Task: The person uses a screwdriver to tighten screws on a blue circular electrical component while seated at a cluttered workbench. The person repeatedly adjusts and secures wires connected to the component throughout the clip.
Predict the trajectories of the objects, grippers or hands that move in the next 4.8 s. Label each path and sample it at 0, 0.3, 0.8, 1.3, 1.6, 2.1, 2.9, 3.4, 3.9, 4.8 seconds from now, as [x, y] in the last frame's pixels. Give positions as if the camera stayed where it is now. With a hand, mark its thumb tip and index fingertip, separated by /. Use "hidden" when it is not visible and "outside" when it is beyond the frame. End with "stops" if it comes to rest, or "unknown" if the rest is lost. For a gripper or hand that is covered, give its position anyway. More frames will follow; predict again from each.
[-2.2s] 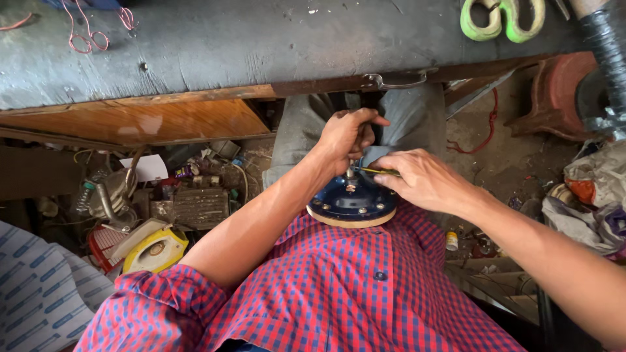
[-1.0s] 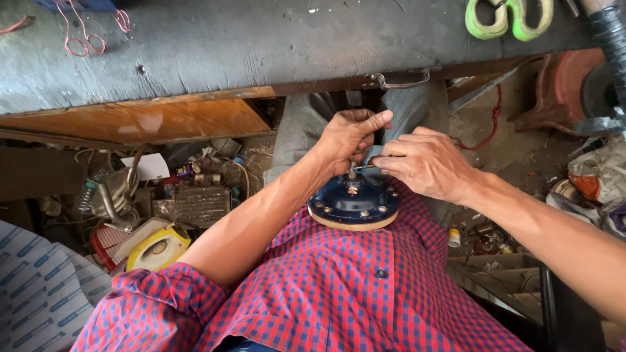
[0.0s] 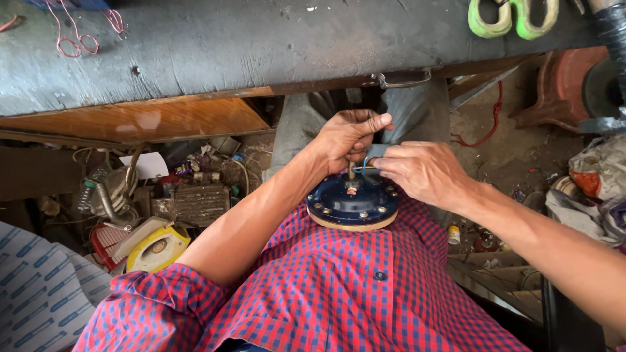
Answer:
round dark blue fan motor: [352, 201] [353, 202] [353, 202] [353, 203] [354, 203] [354, 203] [353, 203] [354, 198] [365, 196] [364, 196]
yellow-handled screwdriver: [374, 168] [374, 167] [383, 172] [388, 167] [389, 164] [381, 158] [385, 166] [378, 168] stops
left hand: [386, 116]/[386, 130] [386, 118]/[387, 129] [387, 119]/[388, 130] [387, 120]/[389, 128] [386, 121]/[388, 126] [385, 121]/[390, 130] [388, 125]/[393, 130] [384, 126]/[386, 113] [353, 185]/[353, 128] [343, 184]/[332, 120]
right hand: [384, 174]/[378, 165] [384, 172]/[378, 164] [385, 180]/[378, 166] [386, 176]/[371, 165] [390, 172]/[374, 162] [385, 159]/[376, 153] [381, 174]/[375, 160] [378, 176]/[373, 162] [382, 172]/[375, 160] [384, 171]/[373, 163]

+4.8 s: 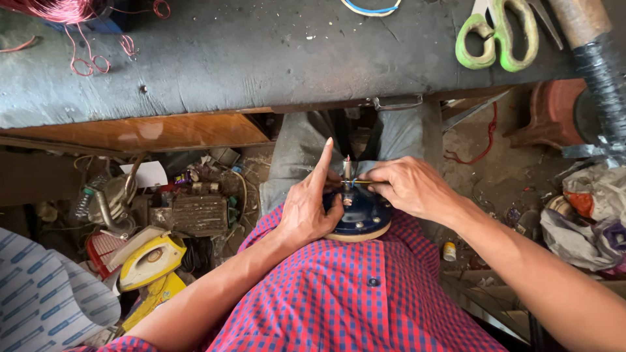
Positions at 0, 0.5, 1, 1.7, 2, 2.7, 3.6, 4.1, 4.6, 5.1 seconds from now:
yellow-handled screwdriver: [368, 182] [359, 185] [361, 186] [359, 188] [370, 182] [394, 170] [375, 167] [379, 188] stops
left hand: [336, 199]/[325, 138] [332, 198]/[331, 140] [334, 198]/[331, 140] [335, 199]/[334, 142] [336, 197]/[340, 151] [343, 202]/[330, 138] [342, 203]/[328, 139] [351, 182]/[336, 127] [350, 176]/[336, 124] [350, 176]/[336, 126]
right hand: [375, 187]/[365, 179] [379, 191]/[368, 183] [368, 190]/[366, 183] [370, 193]/[366, 187] [368, 194]/[366, 188] [389, 176]/[393, 169] [352, 183]/[362, 165] [359, 192]/[365, 177] [352, 196]/[366, 161] [355, 189]/[359, 159]

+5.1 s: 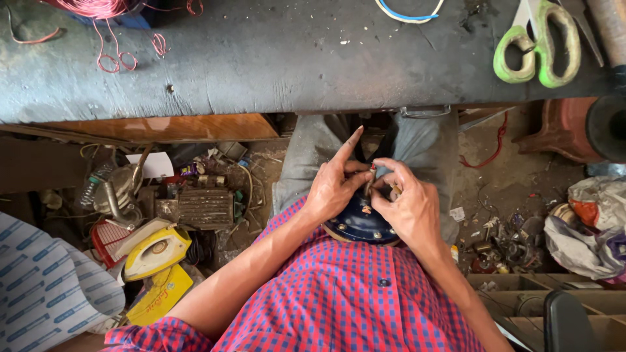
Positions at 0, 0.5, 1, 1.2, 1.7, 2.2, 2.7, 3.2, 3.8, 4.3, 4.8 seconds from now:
yellow-handled screwdriver: [396, 192] [398, 189] [398, 196] [397, 195] [396, 193] [400, 194] [401, 198] [411, 189] [401, 203] [401, 207] [411, 203]
left hand: [369, 176]/[357, 125] [367, 173]/[355, 122] [370, 174]/[357, 125] [366, 175]/[354, 125] [367, 174]/[354, 125] [366, 172]/[352, 125] [366, 173]/[353, 127] [365, 173]/[355, 129] [366, 170]/[365, 139] [374, 189]/[375, 168] [373, 200]/[377, 170]
right hand: [373, 189]/[379, 159] [374, 190]/[387, 150] [376, 195]/[374, 170] [377, 198]/[375, 157] [373, 193]/[379, 150] [373, 194]/[385, 149] [374, 201]/[375, 183] [380, 188]/[386, 181] [380, 197]/[386, 188] [387, 207]/[385, 191] [414, 210]/[411, 191]

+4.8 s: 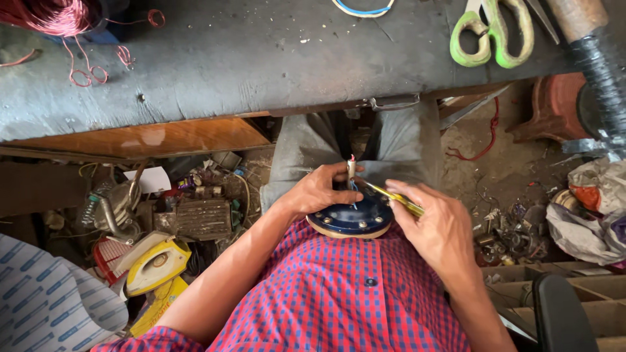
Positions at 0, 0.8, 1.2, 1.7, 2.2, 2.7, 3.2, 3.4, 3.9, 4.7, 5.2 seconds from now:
round dark blue fan motor: [349, 209] [346, 208] [344, 208] [344, 209] [344, 208] [348, 213] [378, 196] [384, 182] outside [324, 7] [314, 2]
yellow-handled screwdriver: [394, 198] [380, 194] [368, 190] [369, 193] [365, 191] [373, 193] [402, 210] [421, 185] outside outside outside
left hand: [360, 198]/[363, 169] [352, 162]/[362, 168] [352, 162]/[361, 167] [350, 162]/[360, 168] [351, 162]/[361, 169] [362, 166]/[355, 172] [404, 172]/[404, 160] [415, 135]/[417, 119] outside outside outside
right hand: [397, 205]/[394, 186] [380, 201]/[383, 186] [366, 197]/[373, 185] [369, 199]/[376, 189] [364, 199]/[370, 188] [371, 199]/[377, 187] [403, 219]/[410, 198] [434, 198]/[436, 176] outside outside outside

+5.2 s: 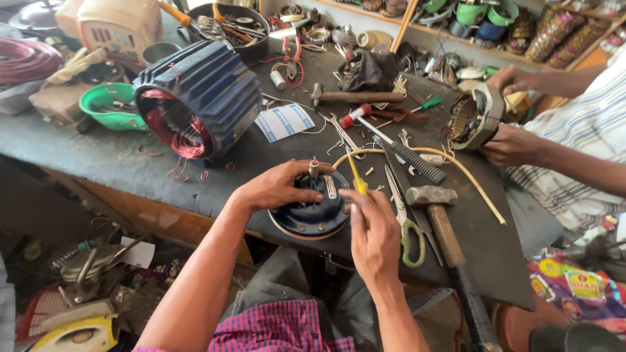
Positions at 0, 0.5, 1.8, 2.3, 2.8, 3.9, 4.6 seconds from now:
round dark blue fan motor: [309, 205] [308, 202] [317, 205] [316, 204] [326, 194] [323, 201] [320, 188]
yellow-handled screwdriver: [358, 181] [322, 148] [331, 136] [324, 139] [336, 123] [388, 217] [351, 192]
left hand: [320, 201]/[332, 170] [322, 191]/[318, 157] [317, 181]/[319, 145] [322, 190]/[318, 171] [331, 167]/[326, 160] [334, 167]/[339, 148] [338, 146]/[340, 146]
right hand: [353, 207]/[345, 190] [306, 163]/[305, 145] [316, 154]/[315, 146] [318, 159]/[316, 148] [329, 140]/[325, 130] [382, 221]/[385, 209] [343, 190]/[350, 179]

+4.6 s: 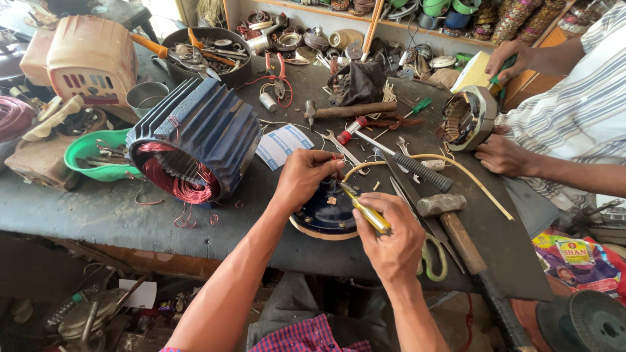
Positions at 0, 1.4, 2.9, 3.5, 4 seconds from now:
round dark blue fan motor: [329, 206] [325, 205] [320, 208] [325, 210] [325, 222]
yellow-handled screwdriver: [367, 211] [363, 202] [347, 213] [358, 203] [365, 224]
left hand: [342, 163]/[342, 161] [340, 160]/[340, 161] [341, 163]/[345, 159] [342, 165]/[343, 164] [338, 178]/[345, 155]
right hand: [358, 210]/[364, 199] [352, 203]/[350, 192] [338, 210]/[339, 198] [351, 205]/[348, 192] [356, 225]/[358, 209]

